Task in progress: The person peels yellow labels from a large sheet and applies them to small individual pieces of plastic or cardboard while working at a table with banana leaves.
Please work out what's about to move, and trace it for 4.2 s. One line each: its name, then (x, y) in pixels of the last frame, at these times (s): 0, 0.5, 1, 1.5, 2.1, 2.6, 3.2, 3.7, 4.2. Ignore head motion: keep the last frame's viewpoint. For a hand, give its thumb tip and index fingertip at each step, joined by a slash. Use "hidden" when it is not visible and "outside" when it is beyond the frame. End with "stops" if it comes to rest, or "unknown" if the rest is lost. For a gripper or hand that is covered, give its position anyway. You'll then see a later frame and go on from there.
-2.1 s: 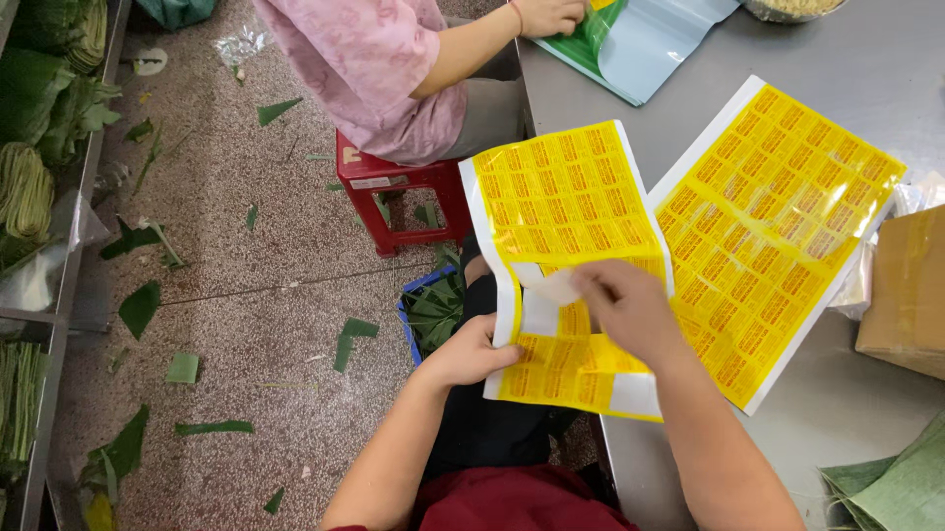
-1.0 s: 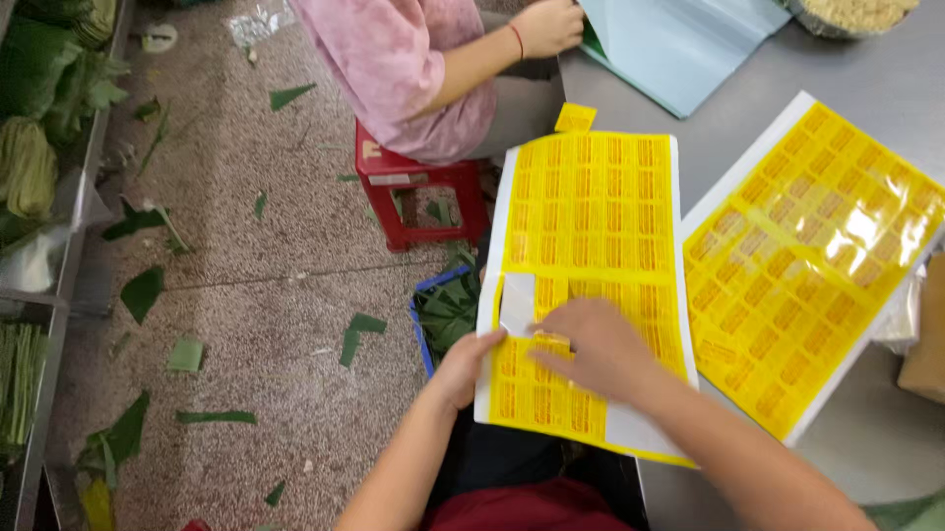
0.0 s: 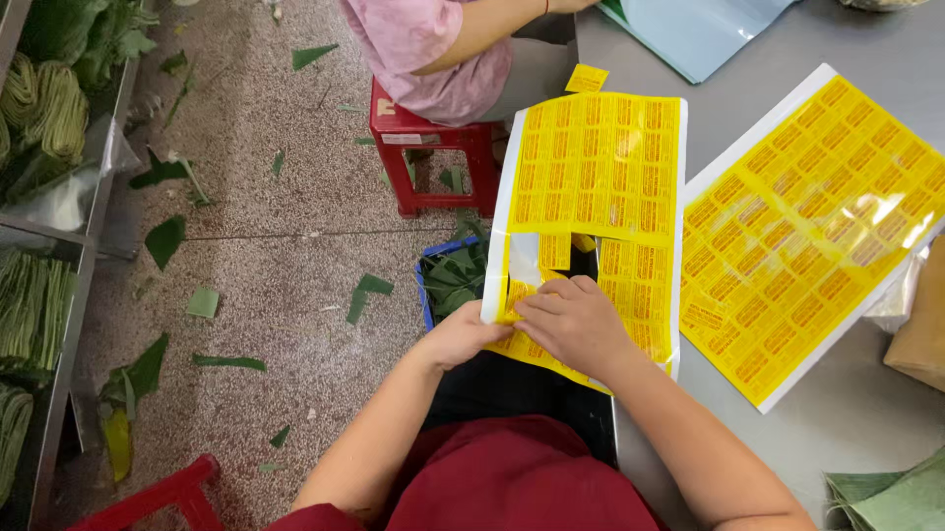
partly used yellow label sheet: (591, 240) (598, 242) (595, 254) (583, 260) (580, 249) (554, 263) (577, 296) (763, 338) (801, 350)
left hand: (510, 335)/(523, 322) (528, 327)/(536, 328) (532, 351)/(536, 349) (511, 382)/(520, 378) (478, 249)/(509, 264) (488, 238)/(513, 243) (519, 252)/(536, 257) (770, 273)/(778, 271) outside
right hand: (525, 333)/(522, 317) (538, 326)/(537, 311) (542, 348)/(540, 328) (528, 378)/(520, 355) (600, 240)/(604, 237) (548, 127)/(571, 124) (642, 156)/(657, 162) outside (940, 434)/outside

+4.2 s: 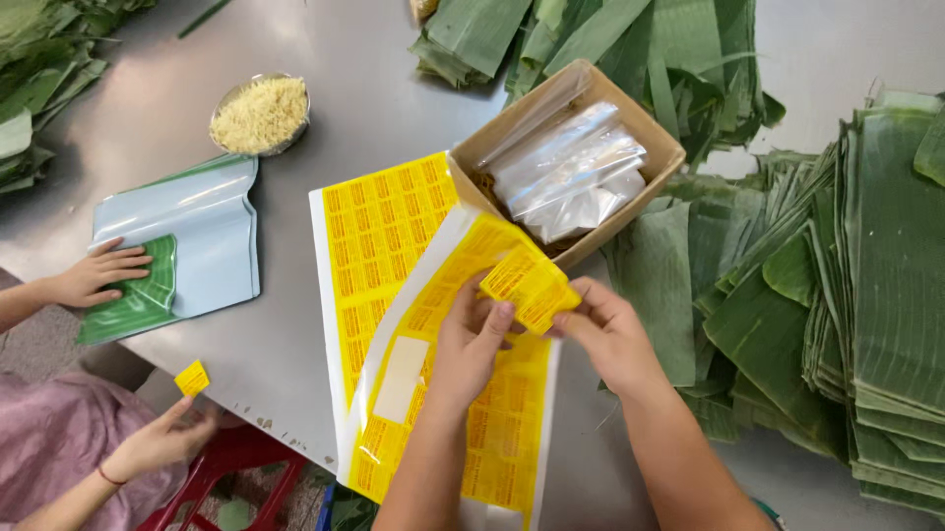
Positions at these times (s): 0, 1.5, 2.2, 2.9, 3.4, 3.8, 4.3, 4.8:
partly used yellow label sheet: (458, 376) (503, 374) (506, 366) (500, 360) (507, 363) (528, 361) stops
yellow label: (534, 292) (533, 281) (349, 300) (200, 418) (209, 419) stops
yellow label: hidden hidden hidden hidden hidden hidden (479, 351) (493, 332)
left hand: (512, 304)/(502, 276) (536, 318)/(542, 310) (312, 313)/(319, 300) (236, 410)/(225, 407) (338, 342)/(322, 328) (422, 316)/(411, 313) (479, 345)/(477, 328) (502, 326)/(500, 318)
right hand: (558, 315)/(552, 300) (568, 314)/(560, 311) (611, 285)/(610, 270) (632, 259)/(643, 225) (619, 264)/(656, 225) (654, 268)/(695, 232) (500, 347)/(497, 331) (520, 328)/(510, 325)

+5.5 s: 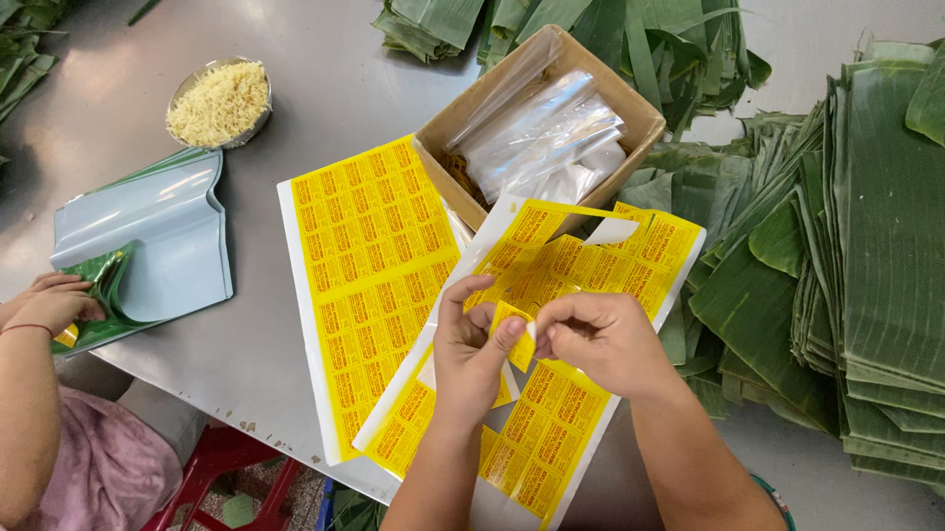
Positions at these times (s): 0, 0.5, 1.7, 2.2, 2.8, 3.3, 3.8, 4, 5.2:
partly used yellow label sheet: (539, 354) (539, 354) (539, 354) (539, 354) (539, 354) (550, 345) (529, 337) (520, 340) (547, 344)
yellow label: (512, 335) (503, 311) (488, 335) (171, 445) hidden hidden hidden hidden hidden
white backing paper scrap: hidden hidden (514, 349) (530, 301) (489, 303) (403, 290) stops
yellow label strip: hidden hidden hidden hidden hidden hidden hidden (470, 392) (469, 363)
left hand: (517, 322)/(490, 282) (524, 333)/(514, 322) (501, 370)/(495, 357) (178, 451)/(164, 467) (357, 380)/(323, 357) (446, 372)/(439, 357) (414, 322)/(420, 311) (407, 319)/(401, 308) (471, 384)/(453, 352)
right hand: (550, 328)/(537, 330) (535, 329)/(530, 304) (528, 353)/(524, 347) (550, 304)/(548, 299) (506, 313)/(511, 303) (482, 346)/(472, 305) (496, 396)/(466, 344) (500, 382)/(469, 339) (497, 343)/(479, 332)

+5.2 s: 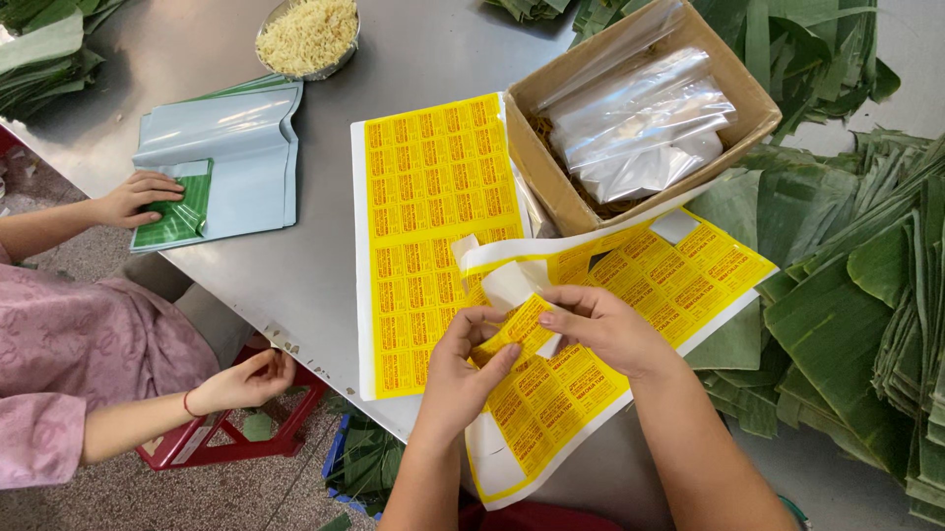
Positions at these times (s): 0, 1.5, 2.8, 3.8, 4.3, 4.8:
partly used yellow label sheet: (605, 324) (622, 317) (602, 315) (617, 306) (603, 307) (601, 317)
yellow label strip: (524, 329) (509, 329) (167, 312) (245, 322) stops
left hand: (515, 352)/(502, 319) (513, 342)/(509, 328) (184, 355)/(171, 341) (442, 324)/(445, 302) (478, 315)/(479, 304) (464, 343)/(486, 362)
right hand: (546, 318)/(529, 305) (523, 329)/(511, 319) (574, 289)/(566, 274) (590, 277)/(570, 264) (581, 307)/(602, 309) (503, 358)/(487, 341)

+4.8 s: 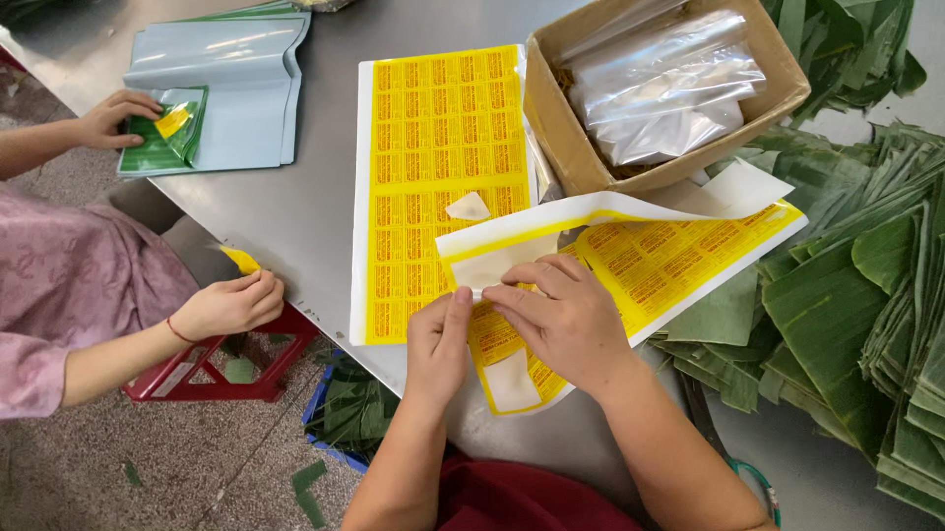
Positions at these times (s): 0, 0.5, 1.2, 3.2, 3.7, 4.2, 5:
partly used yellow label sheet: (605, 280) (617, 284) (616, 291) (560, 497) (560, 497) (560, 497) (608, 300)
left hand: (463, 296)/(482, 318) (465, 298)/(491, 314) (460, 297)/(419, 266) outside outside outside (436, 328)/(438, 326)
right hand: (503, 311)/(489, 292) (500, 328)/(486, 315) (555, 331)/(551, 286) unknown

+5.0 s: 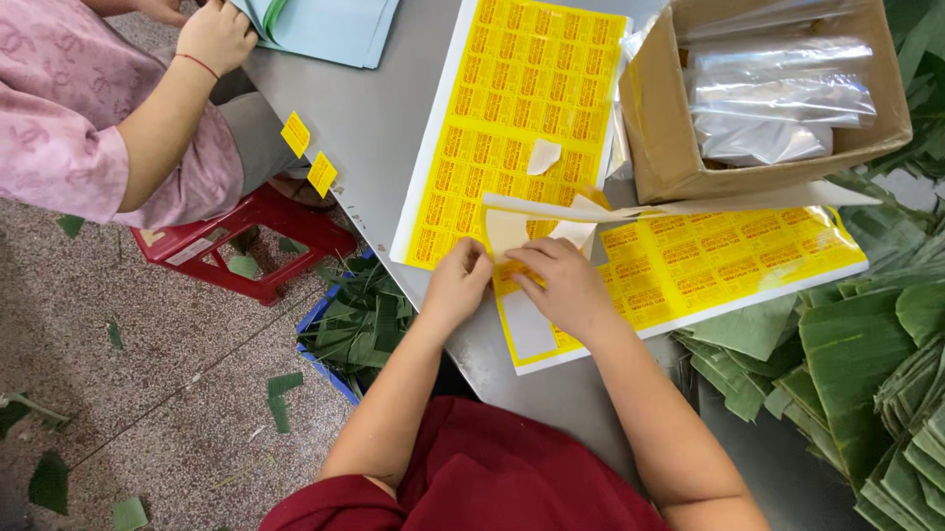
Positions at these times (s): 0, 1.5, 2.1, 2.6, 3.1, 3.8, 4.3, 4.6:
partly used yellow label sheet: (664, 268) (609, 271) (599, 267) (603, 258) (603, 261) (605, 266) (609, 264) (610, 275)
yellow label: hidden (601, 301) (395, 239) (329, 205) stops
left hand: (491, 257)/(491, 258) (467, 268)/(455, 223) (389, 241)/(386, 247) (333, 202)/(342, 206) (414, 254)/(396, 238) (499, 300)/(506, 282) (499, 294)/(501, 272) (494, 293)/(496, 262)
right hand: (515, 279)/(510, 256) (609, 301)/(626, 291) (508, 287)/(510, 244) (503, 282)/(511, 246) (510, 275)/(520, 265) (516, 304)/(526, 294) (517, 302)/(528, 294) (514, 312)/(516, 300)

